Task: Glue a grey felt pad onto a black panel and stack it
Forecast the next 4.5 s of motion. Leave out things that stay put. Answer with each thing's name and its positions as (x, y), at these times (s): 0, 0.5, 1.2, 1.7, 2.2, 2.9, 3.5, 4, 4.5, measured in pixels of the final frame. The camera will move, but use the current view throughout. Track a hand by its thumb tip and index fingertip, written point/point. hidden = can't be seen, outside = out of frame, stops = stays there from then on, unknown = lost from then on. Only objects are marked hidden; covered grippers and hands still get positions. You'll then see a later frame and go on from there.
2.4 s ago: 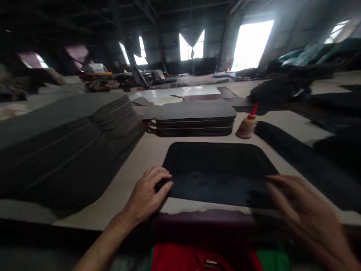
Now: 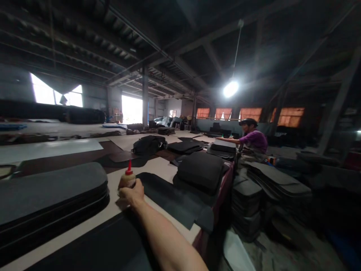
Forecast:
glue bottle with red nozzle: hidden (90, 228) outside hidden hidden hidden hidden outside (168, 233)

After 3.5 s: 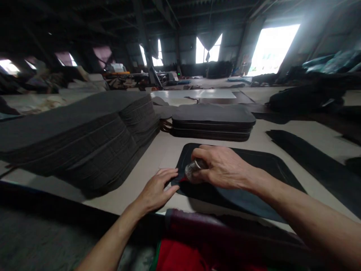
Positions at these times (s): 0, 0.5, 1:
glue bottle with red nozzle: (194, 170) (257, 177) (356, 204)
right hand: (196, 173)/(200, 167) (263, 177)/(262, 172) outside

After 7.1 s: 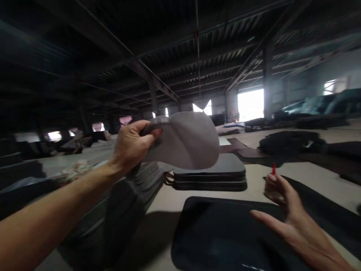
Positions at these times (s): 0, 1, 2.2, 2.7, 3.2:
grey felt pad: (178, 142) (229, 214) (224, 223) (227, 238) (228, 236)
left hand: (159, 130)/(157, 131) (162, 204)/(164, 196) unknown
right hand: (257, 205)/(274, 173) (306, 179)/(297, 175) (298, 211)/(298, 211) (310, 241)/(305, 235) (311, 248)/(325, 258)

